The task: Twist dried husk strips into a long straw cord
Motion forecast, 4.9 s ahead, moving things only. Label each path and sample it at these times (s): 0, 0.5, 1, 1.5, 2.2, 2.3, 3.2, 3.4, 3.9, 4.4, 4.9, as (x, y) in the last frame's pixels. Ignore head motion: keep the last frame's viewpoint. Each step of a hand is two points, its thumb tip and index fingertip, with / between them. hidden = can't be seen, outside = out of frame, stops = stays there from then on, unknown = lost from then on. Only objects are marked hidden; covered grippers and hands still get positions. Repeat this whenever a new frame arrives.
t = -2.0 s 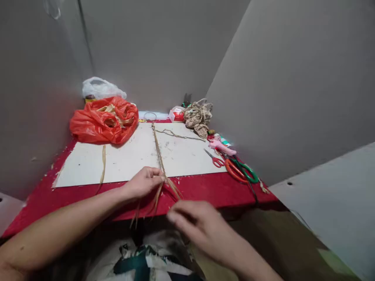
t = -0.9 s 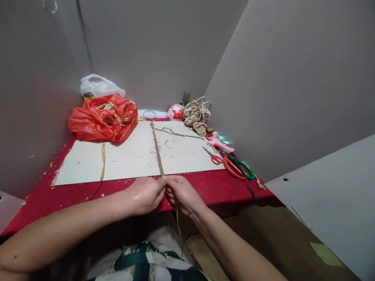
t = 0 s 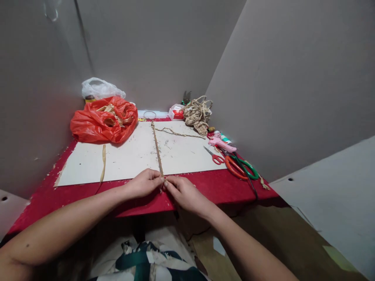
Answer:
twisted straw cord: (158, 152) (159, 153) (159, 153) (156, 153) (158, 154) (158, 154) (161, 159) (161, 156) (160, 157) (161, 156) (154, 159)
left hand: (165, 179)/(164, 190) (167, 178)/(164, 190) (170, 178)/(163, 186) (165, 181)/(166, 189) (162, 222)/(157, 227) (159, 195)/(157, 204) (155, 174)/(160, 173) (170, 179)/(170, 190) (171, 183)/(165, 191) (173, 184)/(170, 191) (167, 182)/(162, 189)
right hand: (164, 182)/(163, 191) (163, 190)/(164, 202) (183, 182)/(181, 186) (162, 177)/(171, 190) (164, 179)/(164, 188) (165, 180)/(166, 187) (168, 183)/(170, 188) (167, 183)/(168, 188) (167, 184)/(166, 194) (172, 195)/(168, 197) (178, 182)/(175, 179)

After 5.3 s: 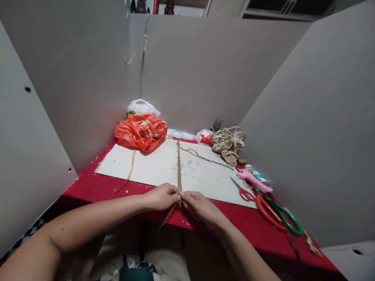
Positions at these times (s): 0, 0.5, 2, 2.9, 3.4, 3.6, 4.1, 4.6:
wide dried husk strip: (131, 169) (131, 169) (172, 213) (171, 217) (161, 191) (157, 209) (164, 215) (166, 202)
thin split husk strip: hidden hidden hidden hidden (124, 154) (120, 88) (118, 146) (118, 146)
left hand: (181, 197)/(182, 205) (176, 212)/(174, 206) (186, 200)/(178, 196) (182, 200)/(177, 202) (138, 116)/(131, 120) (117, 91)/(116, 91) (184, 204)/(175, 203) (180, 198)/(175, 199)
right hand: (179, 191)/(186, 206) (178, 192)/(186, 207) (183, 195)/(180, 204) (180, 197)/(180, 204) (178, 198)/(179, 206) (177, 198)/(177, 206) (181, 196)/(181, 203) (183, 195)/(179, 201)

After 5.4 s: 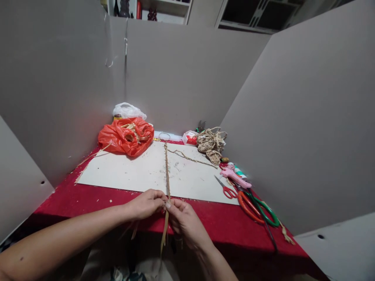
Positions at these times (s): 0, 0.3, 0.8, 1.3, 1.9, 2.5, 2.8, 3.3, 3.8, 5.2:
left hand: (166, 204)/(167, 208) (168, 203)/(167, 213) (167, 195)/(164, 200) (170, 200)/(165, 198) (166, 202)/(163, 208) (168, 204)/(165, 206) (174, 207)/(166, 212) (175, 206)/(172, 213) (173, 201)/(169, 206) (159, 195)/(161, 198)
right hand: (167, 202)/(169, 212) (167, 203)/(169, 212) (167, 202)/(167, 210) (168, 203)/(168, 210) (167, 203)/(172, 212) (166, 205)/(169, 215) (171, 210)/(168, 215) (172, 210)/(170, 223) (184, 214)/(181, 219) (162, 205)/(161, 210)

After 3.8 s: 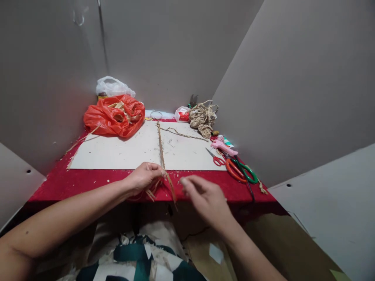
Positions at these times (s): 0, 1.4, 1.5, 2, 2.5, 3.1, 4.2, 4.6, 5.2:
twisted straw cord: (161, 149) (159, 153) (160, 153) (159, 151) (161, 152) (159, 150) (152, 150) stops
thin split husk strip: (84, 137) (84, 137) (84, 137) (84, 137) (84, 137) (84, 137) (84, 137) (84, 137) (95, 130)
left hand: (168, 173)/(164, 178) (154, 170)/(156, 173) (160, 172)/(159, 181) (163, 178)/(161, 184) (167, 178)/(163, 185) (166, 177)/(161, 184) (150, 173)/(148, 179) (130, 154)/(131, 156) (98, 134)/(97, 134)
right hand: (179, 182)/(176, 188) (158, 178)/(157, 183) (159, 178)/(160, 183) (160, 181)/(160, 188) (165, 180)/(169, 192) (158, 218)/(166, 229) (151, 173)/(160, 184) stops

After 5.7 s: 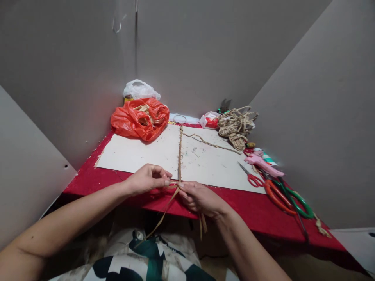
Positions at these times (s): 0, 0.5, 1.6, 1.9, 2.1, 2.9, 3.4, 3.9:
thin split husk strip: (173, 183) (171, 191) hidden hidden hidden hidden hidden hidden
left hand: (172, 183)/(167, 184) (174, 189)/(167, 185) (173, 184)/(170, 187) (172, 188)/(171, 193) (171, 190)/(174, 188) (175, 190)/(181, 176) (178, 190)/(179, 198) (174, 181)/(179, 180)
right hand: (178, 183)/(185, 196) (179, 183)/(186, 196) (175, 182)/(182, 197) (174, 181)/(180, 196) (174, 183)/(179, 198) (176, 189)/(184, 198) (179, 191)/(181, 200) (179, 192)/(181, 200)

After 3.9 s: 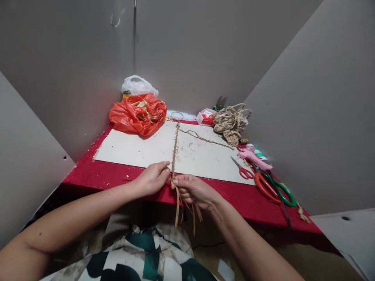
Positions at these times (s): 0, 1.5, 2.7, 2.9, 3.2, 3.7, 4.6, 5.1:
left hand: (169, 171)/(174, 170) (182, 182)/(175, 191) (174, 186)/(173, 194) (172, 194)/(169, 194) (174, 211)/(169, 213) (180, 182)/(178, 193) (185, 185)/(180, 197) (182, 184)/(177, 189)
right hand: (173, 180)/(175, 189) (176, 192)/(173, 199) (175, 183)/(178, 194) (174, 182)/(185, 195) (176, 184)/(174, 192) (178, 184)/(178, 193) (179, 194)/(178, 206) (198, 204)/(193, 210)

